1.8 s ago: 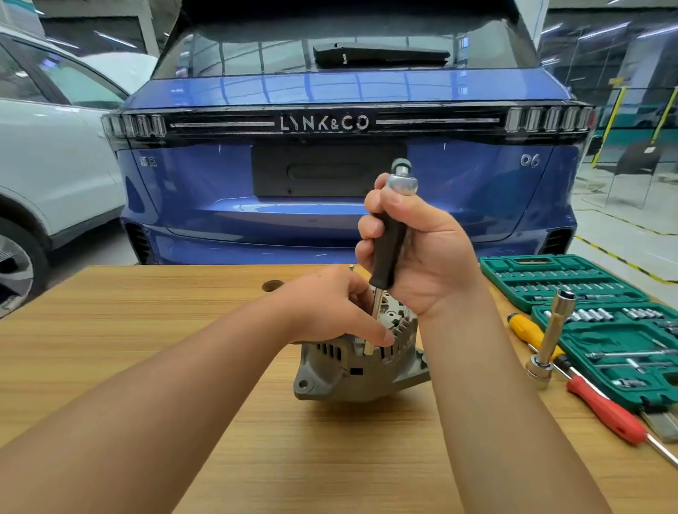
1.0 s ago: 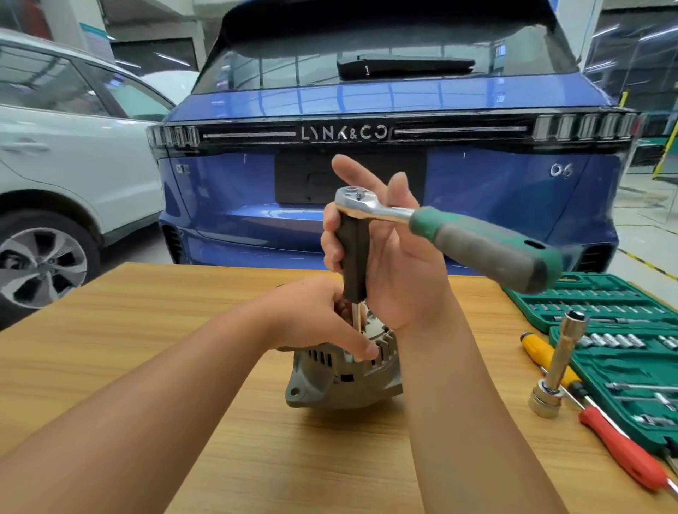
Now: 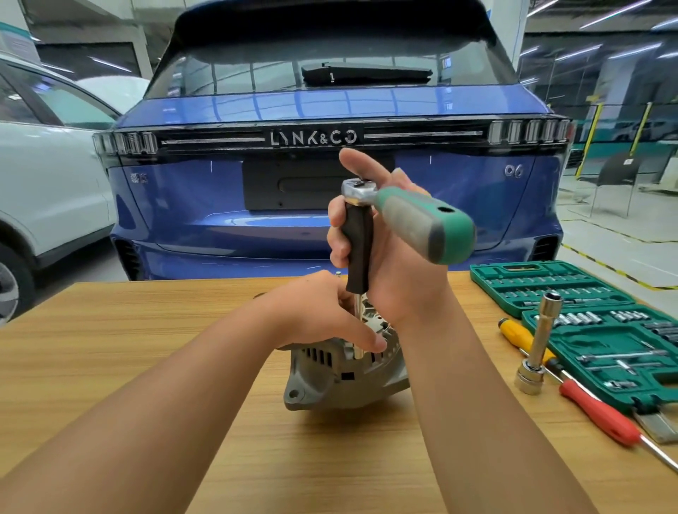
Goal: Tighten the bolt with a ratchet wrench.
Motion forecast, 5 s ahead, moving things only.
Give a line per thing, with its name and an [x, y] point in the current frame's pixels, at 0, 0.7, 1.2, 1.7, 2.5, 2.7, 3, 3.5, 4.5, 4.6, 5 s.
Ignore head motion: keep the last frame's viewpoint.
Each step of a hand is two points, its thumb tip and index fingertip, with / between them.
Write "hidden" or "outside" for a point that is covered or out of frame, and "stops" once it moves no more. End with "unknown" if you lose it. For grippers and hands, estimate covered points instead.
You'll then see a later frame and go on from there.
green-handled ratchet wrench with black socket extension: [361, 192] [385, 188] [352, 193] [382, 191] [368, 198] [364, 200] [391, 189] [355, 194] [347, 193] [348, 193] [362, 194]
left hand: [384, 348]/[350, 330] [389, 337]/[356, 328] [384, 347]/[363, 324] [386, 344]/[360, 330] [386, 342]/[363, 323] [385, 342]/[357, 329] [384, 338]/[361, 325] [382, 343]/[359, 324] [382, 346]/[363, 325] [385, 346]/[363, 318] [386, 342]/[361, 327]
right hand: [375, 179]/[331, 163] [350, 197]/[351, 166] [369, 180]/[323, 166] [341, 187]/[348, 205] unknown

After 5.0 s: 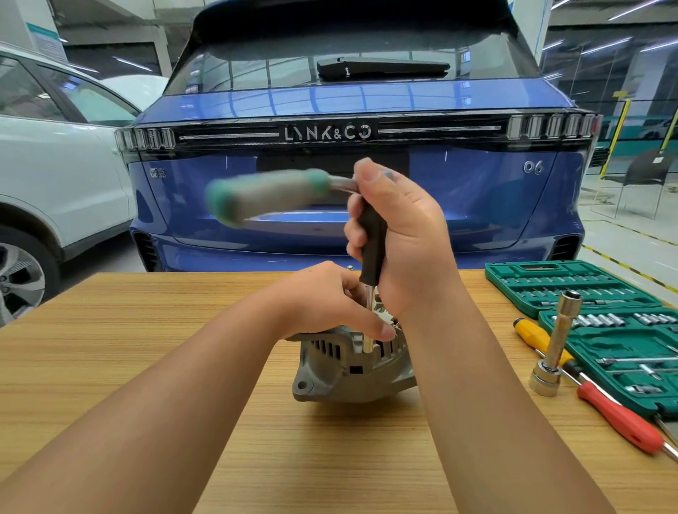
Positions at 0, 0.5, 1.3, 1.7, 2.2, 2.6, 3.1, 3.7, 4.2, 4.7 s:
green-handled ratchet wrench with black socket extension: [375, 183] [382, 180] [408, 179] [374, 180] [397, 180] [365, 187] [358, 183] [360, 182] [372, 180] [365, 180]
right hand: [354, 171]/[345, 181] [346, 191]/[357, 149] [374, 179]/[374, 184] [354, 197]/[350, 144] [367, 168]/[368, 190] [340, 203]/[339, 146] [360, 176]/[337, 167] [335, 203]/[337, 150] [363, 168]/[349, 179] [349, 200]/[349, 149]

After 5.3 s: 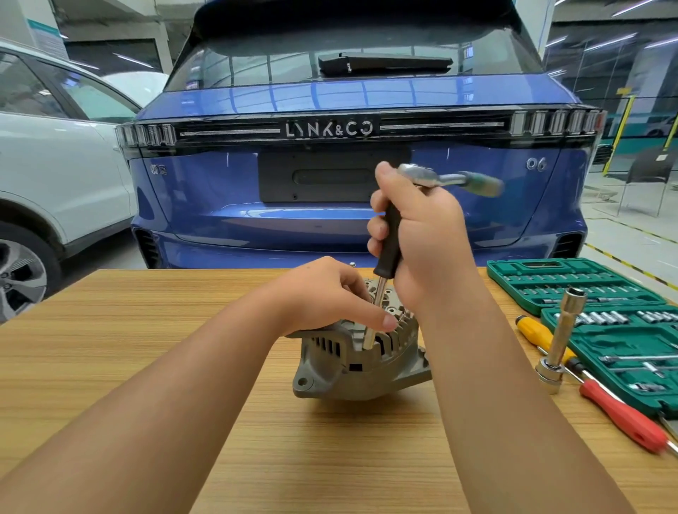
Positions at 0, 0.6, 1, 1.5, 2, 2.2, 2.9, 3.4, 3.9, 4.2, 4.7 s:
green-handled ratchet wrench with black socket extension: [415, 176] [370, 176] [401, 174] [371, 176] [402, 174] [374, 176] [392, 171] [370, 178] [394, 173] [358, 178] [394, 177]
right hand: [373, 174]/[376, 188] [392, 163]/[345, 153] [363, 175]/[366, 194] [385, 179]/[349, 148] [360, 178]/[363, 171] [345, 195]/[356, 136] [355, 180]/[359, 172] [396, 169]/[344, 145] [354, 185]/[359, 161] [341, 200]/[343, 138] [353, 184]/[360, 190]

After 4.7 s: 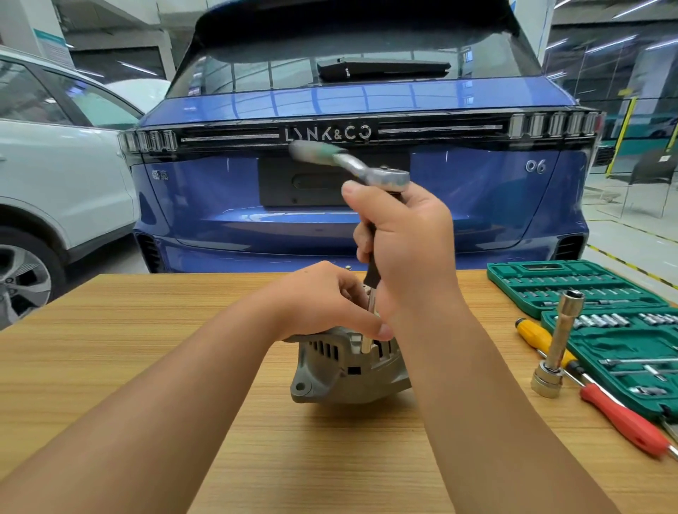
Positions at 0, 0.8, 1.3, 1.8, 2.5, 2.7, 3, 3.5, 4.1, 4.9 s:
green-handled ratchet wrench with black socket extension: [387, 180] [359, 180] [362, 180] [350, 180] [354, 181] [360, 181] [385, 178] [364, 180] [398, 176] [386, 177]
right hand: [347, 188]/[353, 194] [365, 170]/[343, 161] [331, 202]/[337, 144] [357, 170]/[344, 158] [359, 201]/[339, 153] [382, 173]/[342, 157] [357, 168]/[359, 178] [342, 197]/[344, 152] [361, 182]/[363, 191] [362, 170]/[361, 180]

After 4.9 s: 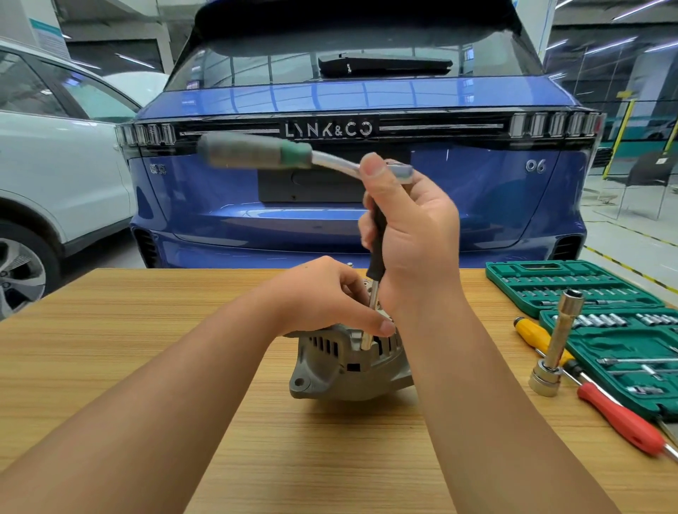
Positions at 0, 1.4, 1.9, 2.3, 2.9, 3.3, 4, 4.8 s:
green-handled ratchet wrench with black socket extension: [390, 173] [373, 176] [373, 174] [366, 177] [392, 171] [366, 176] [387, 176] [373, 176]
right hand: [366, 166]/[364, 176] [352, 171]/[351, 180] [341, 200]/[355, 156] [398, 166]/[339, 152] [358, 185]/[366, 157] [385, 185]/[349, 144] [345, 184]/[353, 194] [402, 170]/[343, 155]

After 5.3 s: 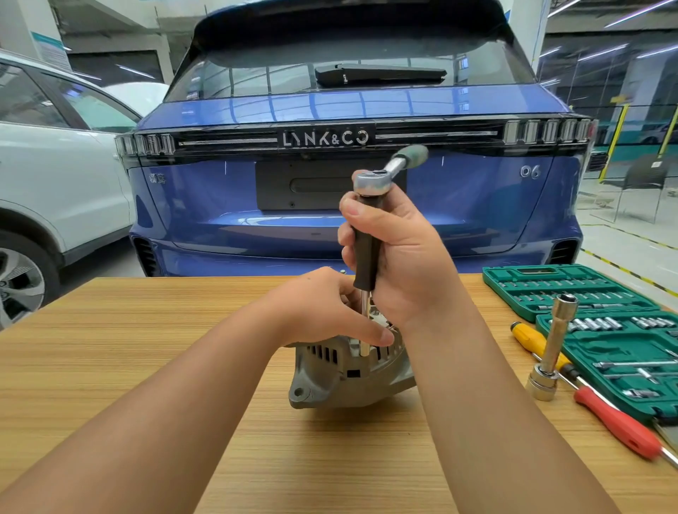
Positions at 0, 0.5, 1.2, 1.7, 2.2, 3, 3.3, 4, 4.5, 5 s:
green-handled ratchet wrench with black socket extension: [372, 183] [350, 189] [360, 186] [356, 189] [373, 184] [393, 184] [366, 185] [388, 186] [354, 187] [402, 184]
left hand: [393, 339]/[363, 326] [388, 341]/[382, 317] [391, 342]/[372, 323] [392, 340]/[380, 319] [394, 338]/[368, 323] [393, 336]/[366, 323] [390, 340]/[370, 322] [391, 337]/[368, 323] [390, 342]/[376, 321] [394, 337]/[362, 323]
right hand: [339, 209]/[347, 183] [363, 200]/[332, 157] [334, 201]/[343, 157] [362, 168]/[328, 161] [343, 198]/[358, 150] [357, 181]/[359, 201] [332, 205]/[346, 159] [349, 182]/[352, 200] [344, 213]/[338, 155] [365, 179]/[368, 203]

